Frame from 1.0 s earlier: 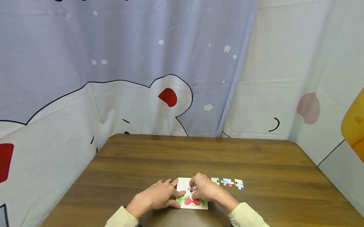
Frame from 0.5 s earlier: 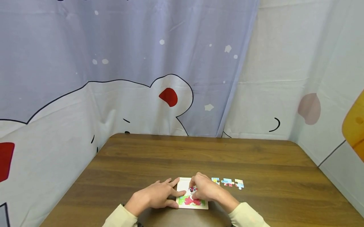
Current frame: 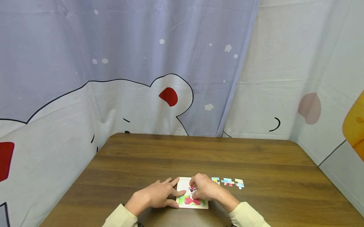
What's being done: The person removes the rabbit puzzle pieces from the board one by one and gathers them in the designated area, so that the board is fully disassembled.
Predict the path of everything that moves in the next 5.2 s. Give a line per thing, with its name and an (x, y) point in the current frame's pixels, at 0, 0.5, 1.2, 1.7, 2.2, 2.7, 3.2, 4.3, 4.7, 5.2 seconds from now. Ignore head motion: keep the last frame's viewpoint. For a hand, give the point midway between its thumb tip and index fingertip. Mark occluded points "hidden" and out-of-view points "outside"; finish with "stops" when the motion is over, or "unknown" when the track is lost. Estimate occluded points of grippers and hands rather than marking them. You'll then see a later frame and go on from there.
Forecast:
pink and white rabbit face puzzle piece: (193, 191) (193, 191) (193, 190) (193, 191) (193, 190) (193, 189) (193, 189) (228, 184) (230, 193) (231, 193)
right hand: (190, 191) (190, 191) (190, 192) (190, 191) (190, 191) (189, 188) (189, 187) (223, 183) (226, 190) (228, 191)

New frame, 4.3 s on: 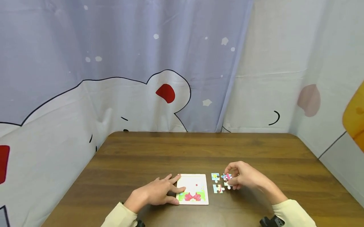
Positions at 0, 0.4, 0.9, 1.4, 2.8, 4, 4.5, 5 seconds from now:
pink and white rabbit face puzzle piece: (227, 180) (230, 188) stops
right hand: (223, 179) (226, 186) (228, 186) (229, 188) (219, 180) (195, 188) (196, 188) (198, 190)

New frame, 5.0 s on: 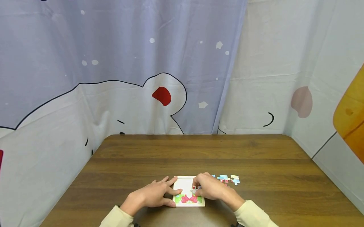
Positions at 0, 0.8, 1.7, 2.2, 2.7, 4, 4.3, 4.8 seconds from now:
white and pale green edge puzzle piece: (197, 189) (198, 188) (222, 183) (239, 189) (239, 191) stops
right hand: (194, 192) (196, 188) (219, 181) (235, 186) (237, 188) (235, 190) (235, 189) (222, 183)

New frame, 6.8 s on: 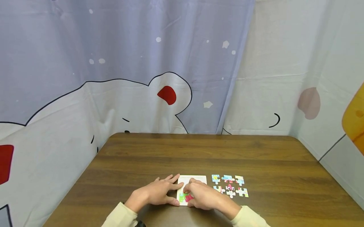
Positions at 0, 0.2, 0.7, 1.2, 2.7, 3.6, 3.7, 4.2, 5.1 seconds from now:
green corner puzzle piece with small pink patch: (183, 198) (183, 198) (183, 198) (183, 197) (184, 196) (188, 197) (190, 196) (199, 194) (216, 197)
right hand: (184, 197) (183, 197) (182, 195) (183, 196) (186, 193) (187, 192) (189, 190) (197, 188) (213, 193)

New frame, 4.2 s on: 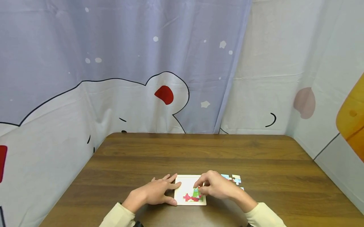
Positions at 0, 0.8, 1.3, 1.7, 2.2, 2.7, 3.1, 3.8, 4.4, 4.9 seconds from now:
green corner puzzle piece with small pink patch: (197, 193) (213, 196) (216, 202) stops
right hand: (194, 188) (210, 192) (215, 199) (215, 201) (215, 201) (209, 183) (194, 186) (186, 194) (188, 195) (189, 196)

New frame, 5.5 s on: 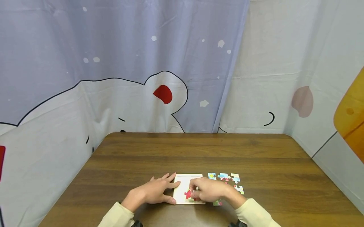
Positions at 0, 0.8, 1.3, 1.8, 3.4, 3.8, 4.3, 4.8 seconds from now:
pink bow puzzle piece: (191, 195) (209, 188) (233, 199) (230, 202) (230, 202) (229, 203) (229, 203) hidden
right hand: (190, 193) (205, 186) (229, 195) (226, 198) (224, 195) (212, 191) (195, 195) (196, 197)

